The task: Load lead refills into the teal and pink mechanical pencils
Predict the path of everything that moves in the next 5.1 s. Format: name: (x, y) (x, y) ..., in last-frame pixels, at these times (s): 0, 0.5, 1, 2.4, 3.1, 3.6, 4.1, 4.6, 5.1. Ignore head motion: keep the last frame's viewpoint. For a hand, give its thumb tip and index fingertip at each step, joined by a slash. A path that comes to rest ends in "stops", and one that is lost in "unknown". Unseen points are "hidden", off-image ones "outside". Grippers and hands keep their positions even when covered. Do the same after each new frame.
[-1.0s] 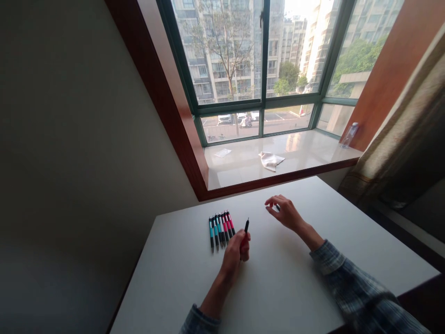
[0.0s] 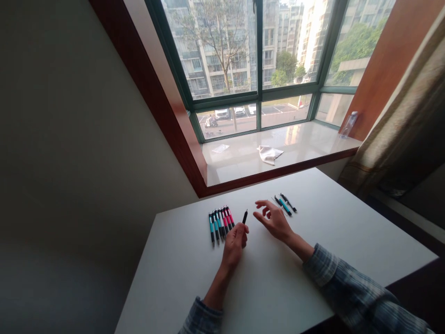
pink mechanical pencil: (243, 225) (245, 225) (246, 225) (253, 232) (257, 235) (256, 235) (255, 234) (248, 227) (242, 226)
small metal pencil tip: (264, 214) (268, 202) stops
black pencil grip section: hidden hidden hidden (255, 218) (267, 202) (271, 197) (269, 205) stops
thin lead refill tube: hidden hidden hidden hidden (261, 221) (251, 223) (254, 219) (248, 215) (260, 213)
left hand: (244, 223)/(248, 234) (246, 223)/(248, 235) (247, 224)/(249, 236) (254, 226)/(259, 238) (258, 230)/(264, 237) (256, 233)/(260, 232) (255, 230)/(260, 231) (249, 224)/(253, 229) (249, 225)/(250, 225)
right hand: (255, 214)/(256, 207) (263, 214)/(266, 212) (253, 218)/(260, 222) (255, 222)/(251, 208) (267, 204)/(267, 195) (270, 200)/(266, 195) (273, 204)/(268, 200) (249, 224)/(247, 222) (257, 212)/(255, 210)

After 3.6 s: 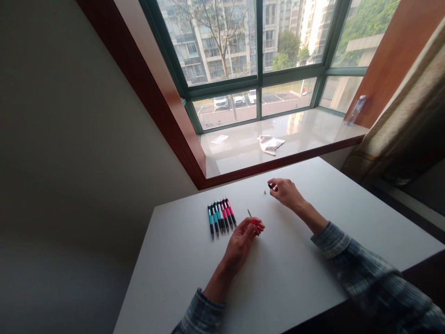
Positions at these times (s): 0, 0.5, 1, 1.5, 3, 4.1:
pink mechanical pencil: (255, 227) (254, 226) (247, 219) (241, 217) (233, 221) (245, 225)
black pencil grip section: (272, 186) (269, 195) stops
thin lead refill tube: (250, 214) (253, 210) (246, 206) (260, 204) (265, 198) (269, 202)
left hand: (255, 224)/(260, 223) (254, 221)/(260, 222) (247, 216)/(252, 220) (247, 216)/(249, 217) (246, 215)/(246, 217) (255, 220)/(258, 229)
right hand: (271, 190)/(267, 185) (274, 195)/(269, 190) (248, 215)/(246, 214) (257, 202)/(254, 201) (268, 204)/(265, 205) (254, 227)/(249, 219)

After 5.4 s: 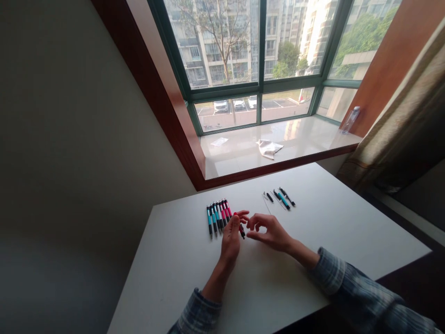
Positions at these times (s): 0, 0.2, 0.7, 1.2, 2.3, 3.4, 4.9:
pink mechanical pencil: (240, 225) (242, 220) (240, 218) (256, 214) (276, 201) hidden hidden
left hand: (238, 216)/(248, 214) (242, 216)/(250, 211) (239, 215)/(235, 208) (252, 222)/(250, 219) (253, 224)/(250, 221) (255, 226)/(252, 215) (252, 224)/(252, 220)
right hand: (247, 233)/(251, 231) (243, 236)/(248, 234) (249, 225)/(249, 221) (260, 210)/(259, 205) (281, 209)/(275, 207) (265, 200)/(263, 200) (264, 206)/(258, 202)

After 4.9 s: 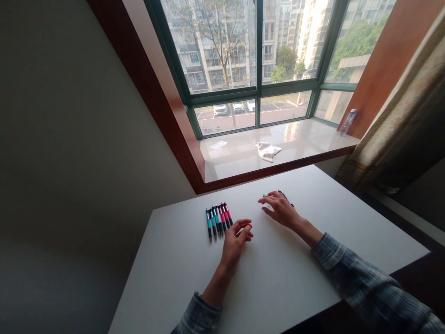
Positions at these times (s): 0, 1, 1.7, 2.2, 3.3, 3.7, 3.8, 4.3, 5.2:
pink mechanical pencil: (228, 214) (237, 210) (237, 223) (238, 223) (242, 233) (243, 233) (243, 233) (237, 235) (237, 235)
small metal pencil tip: hidden hidden hidden hidden (245, 212) (246, 211) (246, 211) (254, 199) (255, 200)
left hand: (250, 226)/(251, 222) (223, 218)/(223, 217) (244, 223)/(243, 218) (241, 222)/(244, 217) (243, 219)/(248, 228) (244, 220)/(249, 229) (245, 221)/(249, 231) (239, 219)/(244, 227) (237, 219)/(243, 226)
right hand: (263, 208)/(257, 204) (239, 223)/(235, 227) (243, 212)/(246, 213) (246, 211)/(243, 210) (247, 214)/(244, 206) (247, 215)/(246, 207) (249, 213)/(247, 205) (256, 201)/(250, 198) (267, 208)/(264, 204)

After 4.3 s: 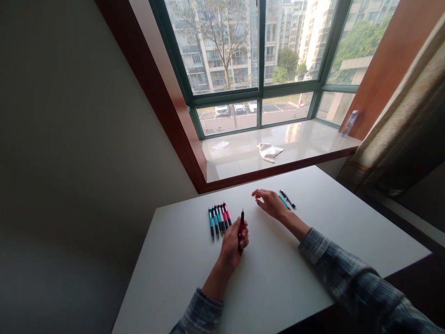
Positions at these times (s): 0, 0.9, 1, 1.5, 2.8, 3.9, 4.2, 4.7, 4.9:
pink mechanical pencil: (241, 232) (241, 232) (241, 232) (244, 230) (249, 224) stops
left hand: (243, 217)/(247, 225) (241, 216)/(246, 224) (241, 216)/(246, 224) (245, 219)/(248, 223) (252, 221)/(254, 229) (250, 219)/(256, 226) stops
right hand: (259, 200)/(253, 197) (269, 207)/(266, 203) (270, 206)/(267, 203) (263, 203)/(258, 198) (249, 212)/(261, 220) (250, 216)/(249, 195) (251, 216)/(248, 197) stops

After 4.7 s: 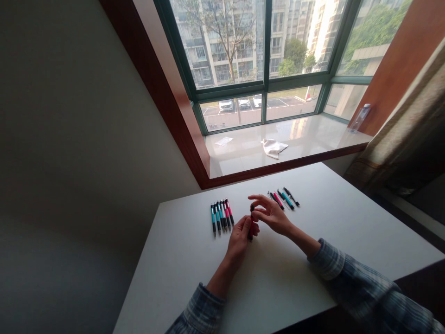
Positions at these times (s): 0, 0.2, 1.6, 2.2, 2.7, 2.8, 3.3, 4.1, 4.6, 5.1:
pink mechanical pencil: (251, 225) (252, 225) (250, 231) (249, 231) (249, 231) (249, 232) (249, 233) (247, 230) (236, 223) (228, 222)
black pencil grip section: (252, 211) (252, 210) (251, 208) (263, 194) (262, 206) (261, 206) (261, 201) stops
thin lead refill tube: hidden hidden hidden (249, 212) (249, 212) (248, 212) (250, 214) (249, 213) (257, 219) (255, 224)
left hand: (251, 216)/(257, 224) (251, 216)/(259, 224) (248, 220)/(257, 225) (248, 222)/(256, 224) (248, 221)/(256, 224) (247, 221)/(256, 224) (249, 223)/(256, 226) (249, 220)/(255, 226) (247, 220)/(248, 217) (241, 216)/(241, 217)
right hand: (253, 213)/(249, 199) (253, 213)/(249, 197) (252, 212)/(247, 194) (262, 197)/(258, 188) (263, 213)/(255, 197) (265, 213)/(253, 196) (264, 208)/(253, 186) (249, 221)/(249, 221) (257, 219)/(255, 217) (257, 228)/(254, 225)

